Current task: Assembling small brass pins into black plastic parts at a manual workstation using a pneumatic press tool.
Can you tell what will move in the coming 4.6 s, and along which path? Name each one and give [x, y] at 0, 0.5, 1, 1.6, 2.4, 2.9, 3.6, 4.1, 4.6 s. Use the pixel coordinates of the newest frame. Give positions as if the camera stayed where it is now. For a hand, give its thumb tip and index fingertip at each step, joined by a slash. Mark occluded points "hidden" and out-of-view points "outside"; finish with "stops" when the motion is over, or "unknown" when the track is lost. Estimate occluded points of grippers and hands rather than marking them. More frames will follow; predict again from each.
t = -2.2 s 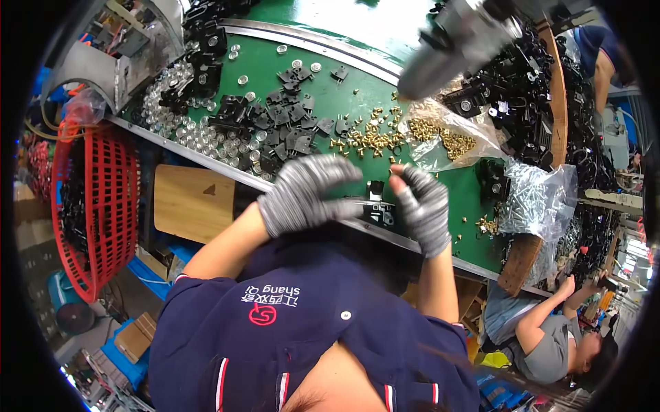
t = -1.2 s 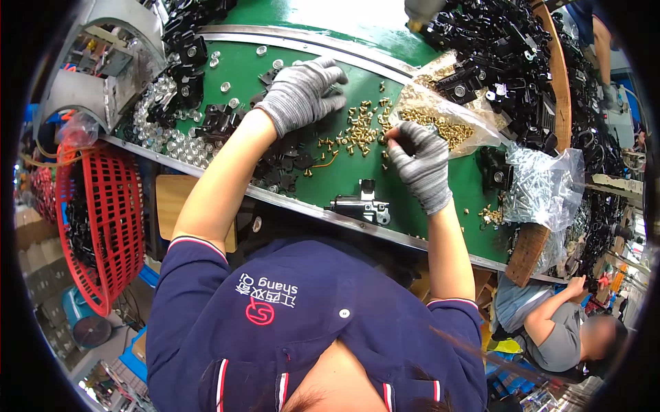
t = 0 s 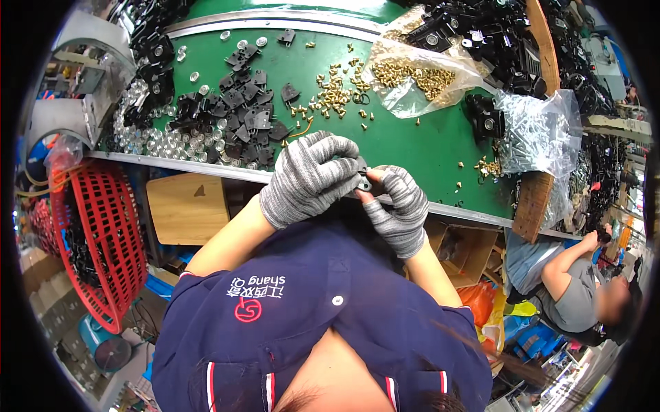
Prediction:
silver pneumatic screwdriver: outside outside outside [351, 0] [449, 139] [443, 118] outside stops
black cylinder housing: [361, 178] [354, 168] [350, 166] [357, 166] [358, 170] [358, 172] hidden hidden hidden
black cylinder housing: hidden hidden hidden hidden hidden hidden hidden [469, 8] [357, 156]
left hand: [353, 181]/[353, 167] [349, 175]/[351, 164] [350, 173]/[347, 168] [353, 174]/[348, 169] [355, 174]/[353, 171] [354, 173]/[354, 171] [285, 101]/[287, 73] [312, 108]/[325, 81] [347, 169]/[355, 155]
right hand: [358, 193]/[368, 173] [378, 167]/[378, 157] [362, 166]/[359, 153] outside [381, 145]/[395, 92] [376, 150]/[377, 86] [494, 5]/outside [458, 10]/outside [361, 161]/[357, 138]

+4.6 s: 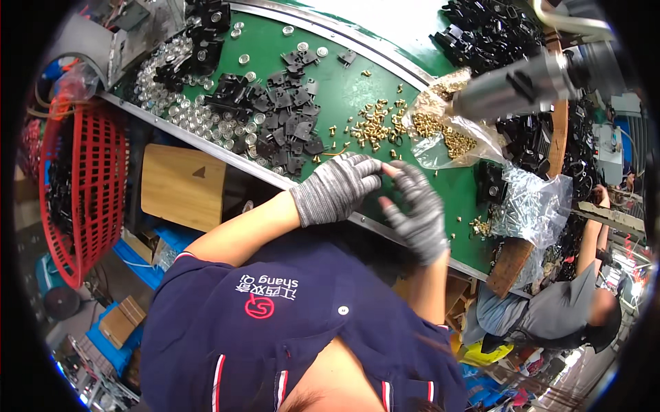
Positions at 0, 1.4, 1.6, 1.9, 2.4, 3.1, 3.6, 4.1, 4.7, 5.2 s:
black cylinder housing: [379, 191] [385, 161] [383, 161] [375, 185] [374, 168] [364, 177] [365, 184] stops
small black plastic switch: hidden [390, 174] [409, 175] [396, 199] [372, 226] [382, 180] [370, 177] [370, 185] [371, 179] hidden
left hand: [365, 199]/[377, 190] [378, 156]/[389, 120] [377, 147]/[383, 98] [357, 190]/[379, 171] [369, 176]/[374, 153] [361, 194]/[382, 156] [355, 189]/[367, 173] [358, 184]/[367, 172] [359, 187]/[371, 177] [356, 189]/[362, 182]
right hand: [383, 197]/[387, 175] [410, 174]/[412, 156] [400, 189]/[417, 170] [392, 205]/[408, 191] [366, 240]/[374, 215] [382, 190]/[384, 176] [367, 194]/[383, 170] [354, 199]/[371, 173] [400, 159]/[405, 159] [378, 178]/[376, 178]

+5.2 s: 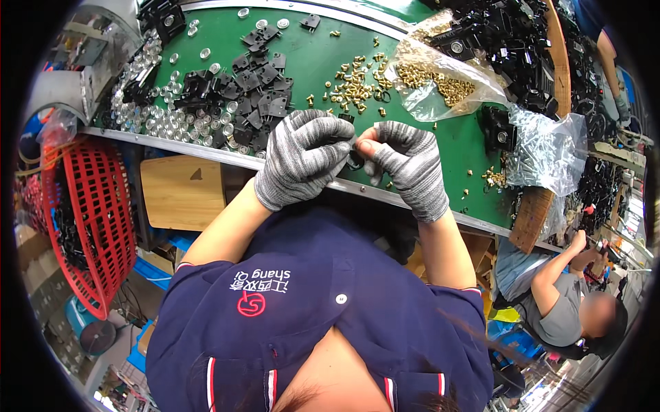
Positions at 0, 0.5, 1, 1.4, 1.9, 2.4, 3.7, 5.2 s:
silver pneumatic screwdriver: outside outside [464, 10] [492, 72] [483, 100] [470, 101] hidden outside
left hand: [343, 156]/[347, 147] [347, 155]/[348, 149] [348, 155]/[349, 150] [350, 158]/[352, 155] [347, 161]/[351, 155] [346, 161]/[351, 155] [260, 138]/[263, 129] unknown
right hand: [363, 140]/[362, 140] [357, 145]/[357, 138] outside [381, 60]/[446, 3] [377, 114]/[416, 50] [371, 128]/[390, 65] [532, 35]/[561, 41] [284, 114]/[246, 71]

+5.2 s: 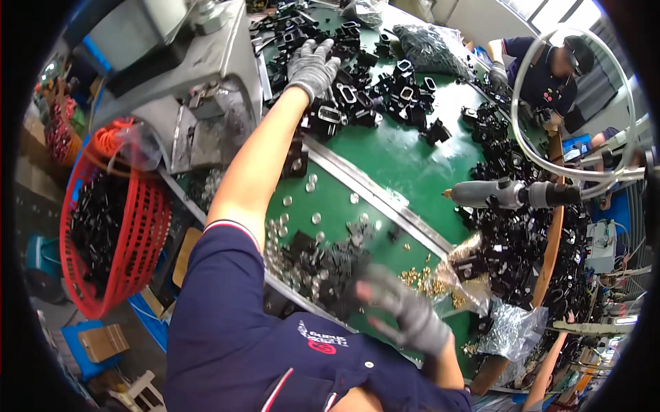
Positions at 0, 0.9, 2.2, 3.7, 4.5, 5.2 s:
black cylinder housing: hidden hidden hidden hidden [408, 105] [392, 344]
bunch of black housings: [351, 88] [359, 106] [396, 206] stops
left hand: [338, 59]/[329, 41] [352, 68]/[346, 63] [362, 25]/[357, 16] [330, 52]/[332, 46] [405, 101]/[410, 88] [387, 344]/[398, 324]
right hand: [374, 313]/[366, 285] [408, 91]/[406, 85] [376, 48]/[385, 31] [389, 131]/[392, 107] [432, 102]/[396, 92] [389, 351]/[404, 343]

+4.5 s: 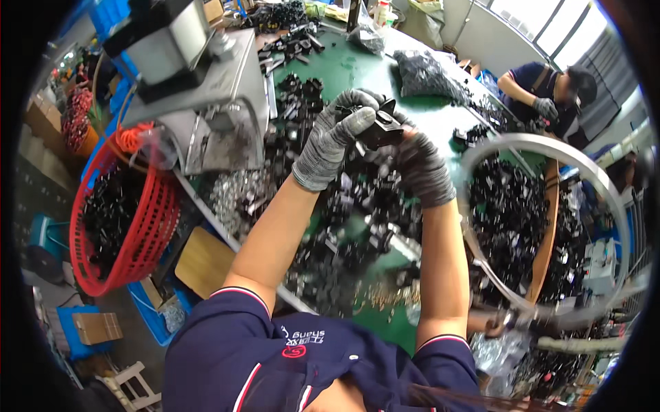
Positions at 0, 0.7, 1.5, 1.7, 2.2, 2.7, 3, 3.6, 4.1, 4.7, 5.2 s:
black cylinder housing: [377, 124] [367, 340] [378, 327] [378, 327] [378, 327] [378, 327] [378, 327] [378, 327] [380, 330] [382, 333] [382, 335]
small black plastic switch: hidden hidden hidden hidden hidden [364, 290] [379, 312] [380, 321] [370, 347] [386, 331] [386, 333]
left hand: [370, 120]/[377, 109] [362, 340]/[374, 321] [362, 288]/[366, 276] [359, 288]/[365, 277] [343, 302]/[357, 298] [362, 302]/[367, 296] [373, 314]/[375, 303] [372, 324]/[380, 315] [362, 342]/[367, 333] [377, 334]/[384, 329] [377, 336]/[384, 335]
right hand: [400, 120]/[374, 113] [365, 347]/[377, 338] [416, 298]/[425, 291] [418, 289]/[427, 284] [425, 286]/[429, 282] [422, 288]/[427, 285] [430, 295]/[434, 290] [375, 328]/[380, 325] [379, 352]/[382, 346] [412, 292]/[417, 287] [416, 281]/[420, 276]

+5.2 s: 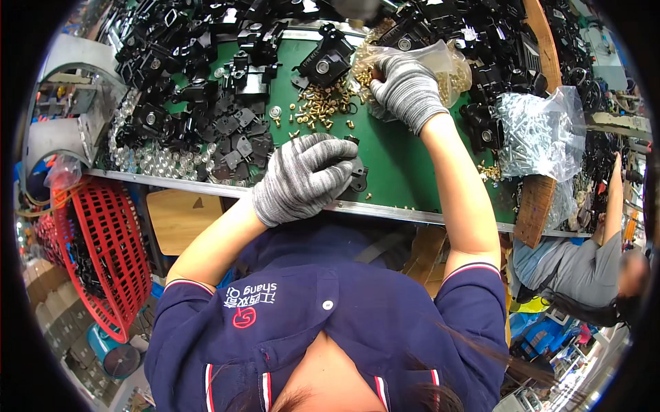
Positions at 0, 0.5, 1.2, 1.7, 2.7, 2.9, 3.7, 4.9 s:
silver pneumatic screwdriver: [356, 6] [356, 6] outside outside [464, 78] [457, 84] hidden [417, 23]
black cylinder housing: [354, 173] [349, 152] [353, 152] [355, 153] [355, 157] [354, 165] [339, 183] [339, 183]
black housing with round sight glass: [326, 61] [326, 61] [326, 61] [326, 61] [326, 61] [326, 61] [333, 82] [356, 136]
small black plastic switch: [356, 165] [346, 142] hidden hidden hidden hidden hidden hidden
left hand: [346, 178]/[351, 169] [340, 159]/[338, 147] [345, 157]/[344, 147] [348, 156]/[346, 150] [348, 159]/[346, 154] [348, 165]/[347, 161] [286, 105]/[284, 90] [332, 150]/[339, 108]
right hand: [370, 77]/[373, 70] [375, 134]/[371, 132] [372, 67]/[384, 25] outside [363, 105]/[372, 52] [358, 122]/[367, 58] [360, 85]/[355, 57] [342, 121]/[341, 122]

